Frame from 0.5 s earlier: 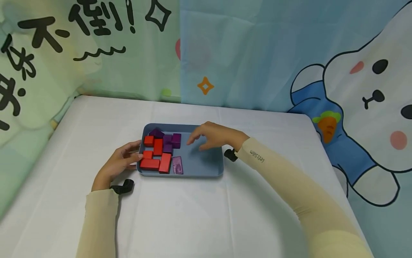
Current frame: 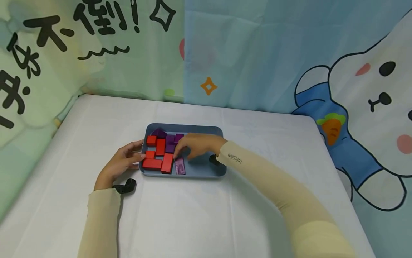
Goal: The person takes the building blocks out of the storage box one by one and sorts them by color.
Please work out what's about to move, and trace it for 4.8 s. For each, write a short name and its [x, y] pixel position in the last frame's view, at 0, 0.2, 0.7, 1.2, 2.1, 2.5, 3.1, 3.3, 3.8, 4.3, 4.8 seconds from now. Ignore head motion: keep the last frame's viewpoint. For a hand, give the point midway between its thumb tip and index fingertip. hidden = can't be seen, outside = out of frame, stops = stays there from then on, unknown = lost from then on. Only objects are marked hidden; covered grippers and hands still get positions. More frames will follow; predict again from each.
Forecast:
purple rectangular block: [180, 166] [180, 166] [182, 162] [194, 138] [240, 133] [241, 140] stops
right hand: [197, 157] [196, 159] [200, 156] [213, 136] [256, 133] [257, 139] [257, 142] [257, 139] [227, 134] [201, 136] [197, 138]

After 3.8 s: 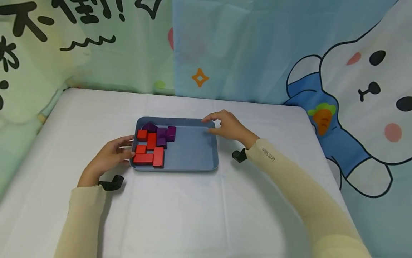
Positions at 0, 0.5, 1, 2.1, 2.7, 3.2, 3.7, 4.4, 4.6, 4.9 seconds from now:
purple irregular pentagonal block: [171, 133] [171, 133] [172, 135] [184, 131] [219, 128] [247, 130] [257, 134] [254, 136] stops
right hand: [219, 127] [193, 130] [190, 131] [203, 131] [236, 129] [262, 131] [272, 135] [269, 138] [268, 137] [264, 130]

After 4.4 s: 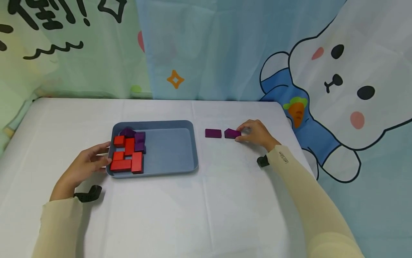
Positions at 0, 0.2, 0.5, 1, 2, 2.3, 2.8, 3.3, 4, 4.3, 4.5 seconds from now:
purple tapered wedge block: [140, 137] [140, 137] [140, 137] [140, 137] [140, 137] [140, 137] [142, 137] [146, 137] [180, 125] [198, 124] [209, 124]
right hand: [248, 134] [247, 133] [242, 127] [216, 123] [167, 125] [160, 130] [158, 134] [163, 133] [194, 123] [212, 123] [223, 123]

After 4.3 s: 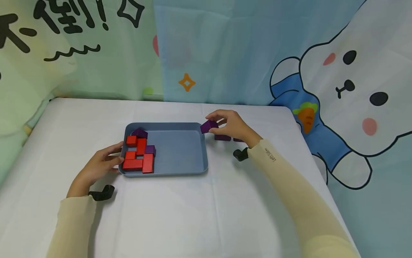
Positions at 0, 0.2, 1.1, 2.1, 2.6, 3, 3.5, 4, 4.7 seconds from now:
purple tapered wedge block: [209, 127] [219, 127] [259, 132] [258, 138] stops
right hand: [221, 125] [232, 125] [271, 131] [265, 130] [243, 124] [218, 124] [194, 129] [177, 137] [168, 147]

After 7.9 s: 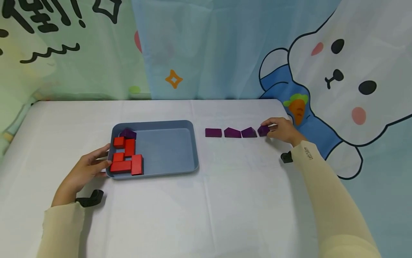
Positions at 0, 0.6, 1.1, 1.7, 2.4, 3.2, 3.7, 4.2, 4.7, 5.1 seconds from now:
dark purple angular block: [128, 134] [128, 134] [128, 134] [128, 134] [128, 134] [126, 131] [133, 130] [161, 123] [207, 121] [245, 122]
right hand: [274, 131] [269, 123] [238, 115] [193, 117] [158, 126] [146, 129] [152, 128] [178, 122] [223, 120] [260, 122]

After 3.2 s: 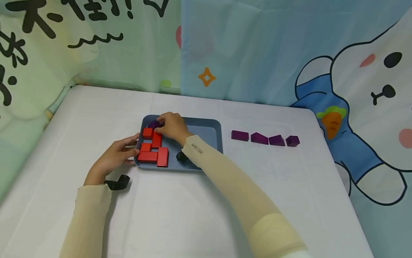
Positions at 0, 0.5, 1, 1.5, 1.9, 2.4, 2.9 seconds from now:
dark purple angular block: [155, 125] [163, 124] [192, 121] [238, 123] [277, 128] [310, 135] [305, 141]
right hand: [174, 125] [181, 124] [209, 121] [254, 124] [292, 130] [323, 138] [318, 143]

